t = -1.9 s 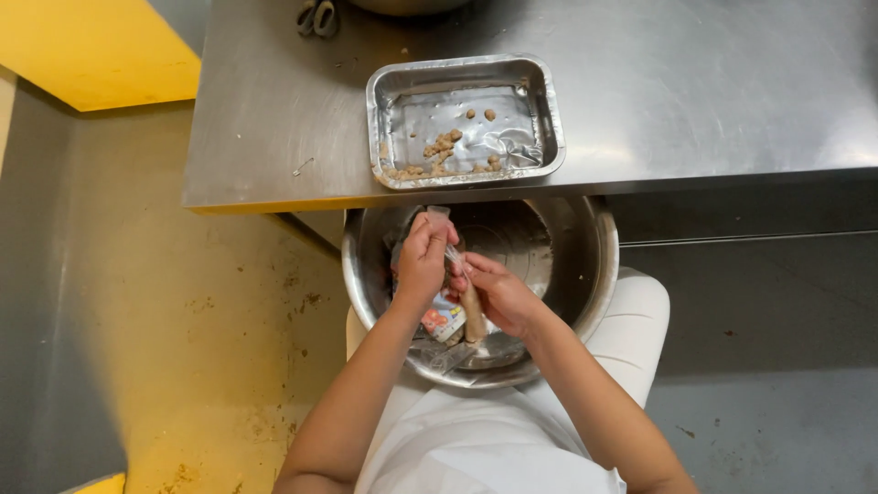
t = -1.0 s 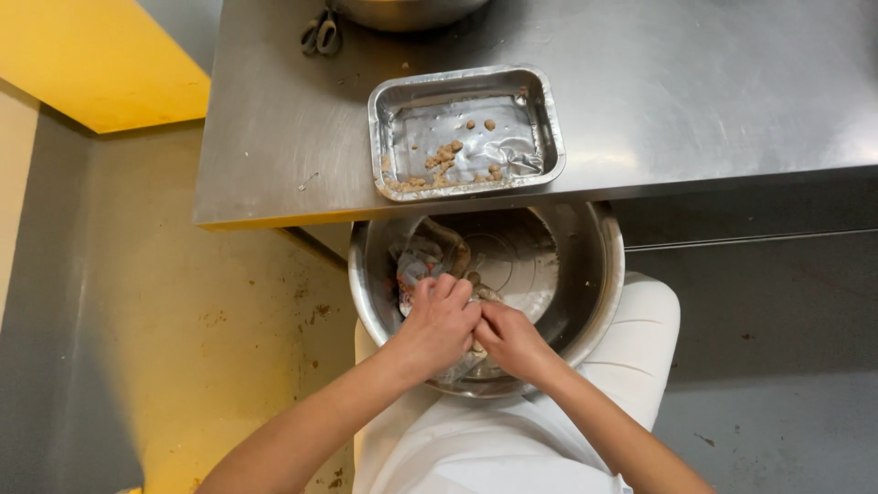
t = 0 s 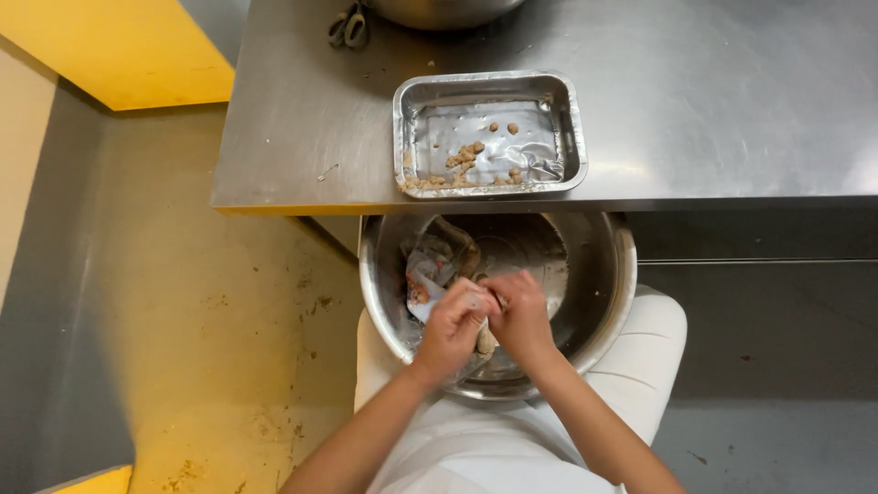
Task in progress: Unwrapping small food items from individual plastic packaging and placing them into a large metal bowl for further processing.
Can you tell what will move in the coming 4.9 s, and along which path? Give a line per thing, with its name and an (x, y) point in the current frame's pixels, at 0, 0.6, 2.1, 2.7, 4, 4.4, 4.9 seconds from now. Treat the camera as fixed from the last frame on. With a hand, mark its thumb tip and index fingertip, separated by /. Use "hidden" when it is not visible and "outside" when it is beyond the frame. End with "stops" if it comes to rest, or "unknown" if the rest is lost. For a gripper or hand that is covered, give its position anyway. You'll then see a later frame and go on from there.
white cloth with colorful print: (427, 277) (427, 277) (427, 277) (427, 277) (479, 306) (456, 311) (443, 266)
tan food roll in clear plastic: (490, 302) (490, 299) (495, 285) (500, 303) (503, 337) (459, 348) hidden
left hand: (491, 304)/(502, 313) (484, 302)/(489, 293) (491, 291)/(494, 287) (497, 307)/(500, 298) (471, 316)/(470, 307) (456, 312)/(459, 303) (449, 321)/(459, 304)
right hand: (483, 292)/(479, 288) (497, 300)/(495, 295) (499, 277)/(494, 275) (506, 301)/(504, 298) (507, 319)/(497, 318) (470, 343)/(463, 341) (478, 254)/(474, 247)

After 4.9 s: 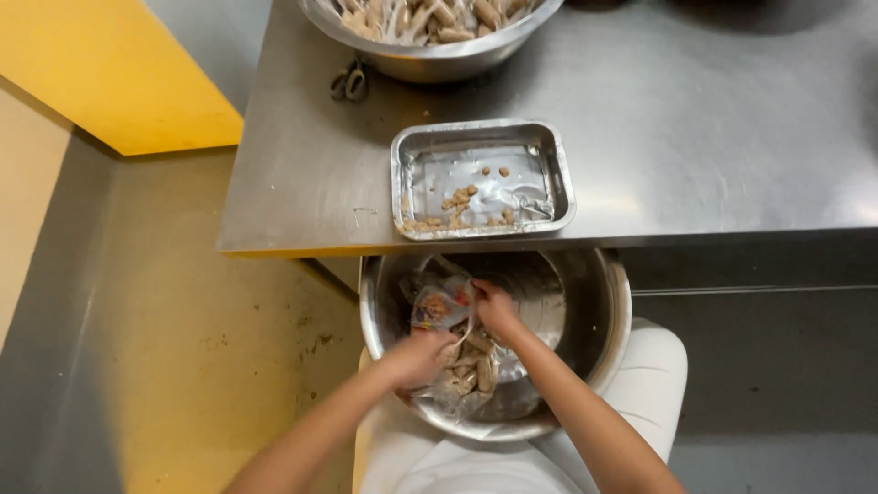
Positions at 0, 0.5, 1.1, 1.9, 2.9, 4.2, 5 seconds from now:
white cloth with colorful print: (442, 306) (459, 322) (428, 329) (437, 327) stops
tan food roll in clear plastic: hidden hidden (465, 291) (494, 363) (627, 371) (472, 346) (485, 336)
left hand: (449, 359)/(458, 342) (465, 339)/(460, 298) (415, 341)/(414, 327) (423, 284)/(423, 262) (448, 226)/(443, 221) (368, 252)/(368, 230) (366, 200)/(370, 193)
right hand: (476, 290)/(473, 283) (452, 291)/(444, 294) (461, 289)/(454, 295) (490, 348)/(484, 360) (622, 351)/(602, 359) (495, 328)/(491, 327) (510, 330)/(508, 326)

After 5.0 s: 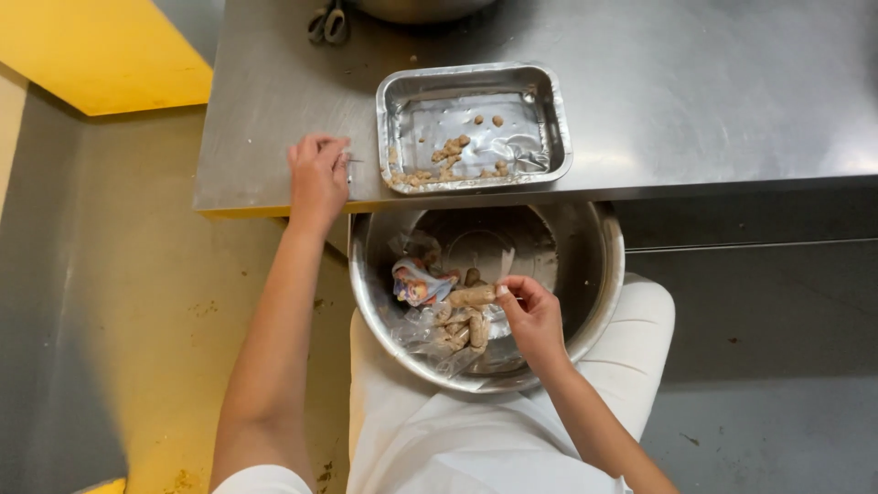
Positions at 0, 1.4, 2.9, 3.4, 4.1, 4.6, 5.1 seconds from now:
metal safety pin: (354, 161) (352, 162) (352, 162) (352, 162) (364, 197) (371, 216) (362, 194)
tan food roll in clear plastic: (473, 295) (480, 335) hidden hidden hidden hidden hidden
tan food roll in clear plastic: hidden hidden hidden (487, 305) (471, 321) (467, 298) (489, 290)
left hand: (344, 156)/(347, 148) (475, 315)/(477, 312) (443, 310)/(450, 305) (491, 276)/(505, 300) (376, 190)/(372, 188) (356, 218)/(371, 208) (484, 289)/(486, 295)
right hand: (499, 288)/(497, 284) (484, 333)/(474, 334) (484, 302)/(483, 303) (486, 308)/(475, 311) (471, 316)/(464, 331) (496, 279)/(490, 284) (494, 273)/(488, 277)

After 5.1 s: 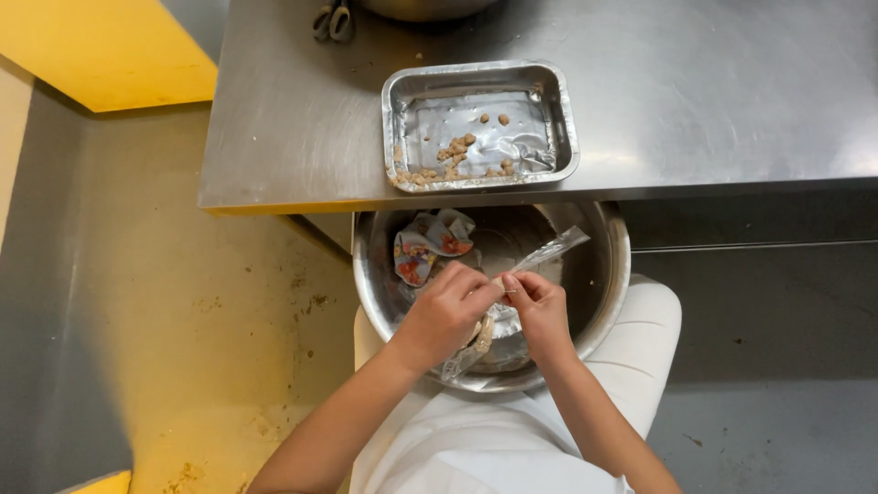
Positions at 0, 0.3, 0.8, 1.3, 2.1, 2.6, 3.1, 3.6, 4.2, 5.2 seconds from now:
white cloth with colorful print: (431, 243) (431, 243) (431, 243) (431, 243) (431, 243) (431, 243) (431, 243) (431, 243) (446, 234) (535, 319)
metal safety pin: (369, 191) (363, 178) (354, 156) stops
tan food roll in clear plastic: (495, 290) (482, 312) (501, 322) (505, 317) (511, 310) (484, 321) (501, 316) (483, 334) (491, 339) hidden
left hand: (492, 289)/(493, 295) (352, 169)/(354, 167) (479, 273)/(493, 276) (487, 309)/(483, 304) (504, 294)/(499, 267) (480, 287)/(484, 306) (497, 316)/(499, 312) (483, 333)/(485, 323) (435, 256)/(432, 237) (543, 310)/(544, 254)
right hand: (500, 272)/(494, 277) (509, 279)/(498, 294) (500, 292)/(483, 300) (494, 305)/(495, 322) (515, 300)/(513, 302) (495, 296)/(495, 300) (503, 314)/(496, 311) (488, 332)/(494, 323) (490, 310)/(481, 310) (545, 295)/(533, 302)

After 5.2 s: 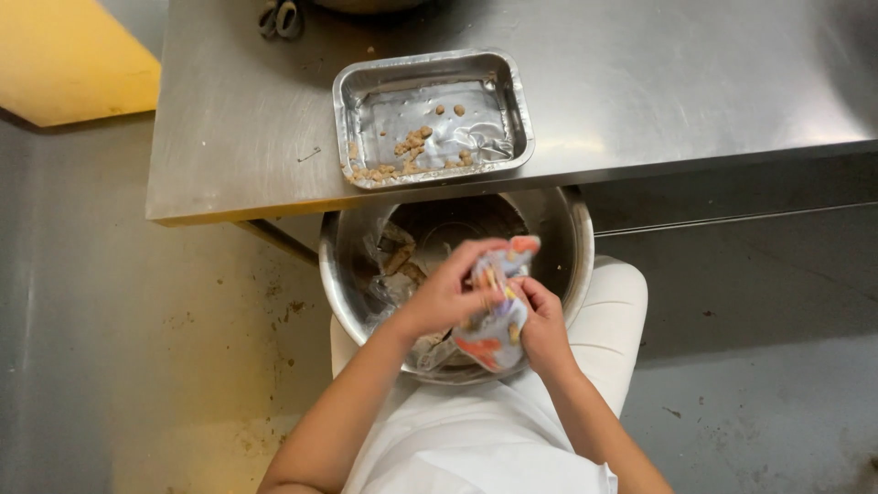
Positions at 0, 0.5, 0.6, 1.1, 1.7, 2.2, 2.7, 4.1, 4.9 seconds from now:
white cloth with colorful print: (497, 305) (492, 314) (498, 299) (499, 294) (503, 286) stops
metal safety pin: (309, 154) (309, 154) (309, 154) (309, 154) (309, 154) (309, 154) (309, 154) (296, 150) (291, 152)
tan food roll in clear plastic: hidden hidden hidden hidden hidden (452, 309) (445, 314) (466, 296) (556, 312)
left hand: (505, 295)/(503, 240) (483, 249)/(497, 264) (495, 242)/(496, 216) (425, 182)/(439, 171) (433, 115)/(418, 39) (454, 283)/(462, 290) (402, 245)/(410, 255) (293, 159)/(285, 144) (470, 254)/(465, 244)
right hand: (510, 281)/(499, 289) (490, 326)/(486, 310) (520, 280)/(512, 276) (442, 353)/(439, 344) (471, 329)/(460, 323) (451, 294)/(448, 302) (453, 306)/(446, 330) (472, 278)/(464, 289) (552, 308)/(542, 317)

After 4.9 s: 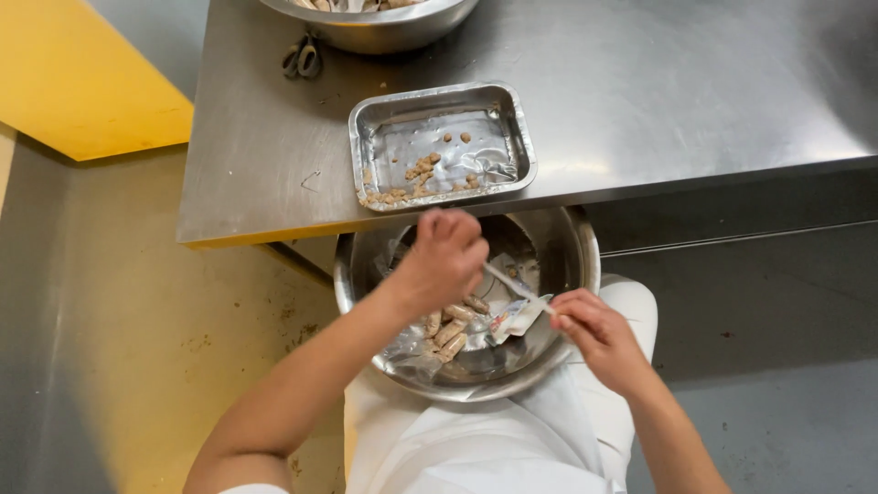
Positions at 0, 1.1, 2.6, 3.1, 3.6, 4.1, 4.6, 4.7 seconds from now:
white cloth with colorful print: (514, 310) (514, 310) (536, 322) (541, 290) (515, 289) stops
tan food roll in clear plastic: (562, 322) (476, 313) (552, 346) (559, 325) hidden hidden hidden hidden
tan food roll in clear plastic: hidden hidden hidden hidden hidden (470, 294) (469, 338) (470, 345)
left hand: (478, 268)/(473, 258) (472, 304)/(472, 292) (540, 314)/(535, 291) (544, 273)/(546, 260) (492, 185)/(496, 134) (457, 306)/(454, 295) (450, 272)/(465, 287) (438, 263)/(448, 280)
right hand: (558, 319)/(549, 328) (487, 311)/(485, 306) (557, 312)/(550, 310) (567, 309)/(556, 310) (515, 332)/(508, 321) (485, 299)/(479, 297) (470, 300)/(462, 303) (467, 316)/(456, 322)

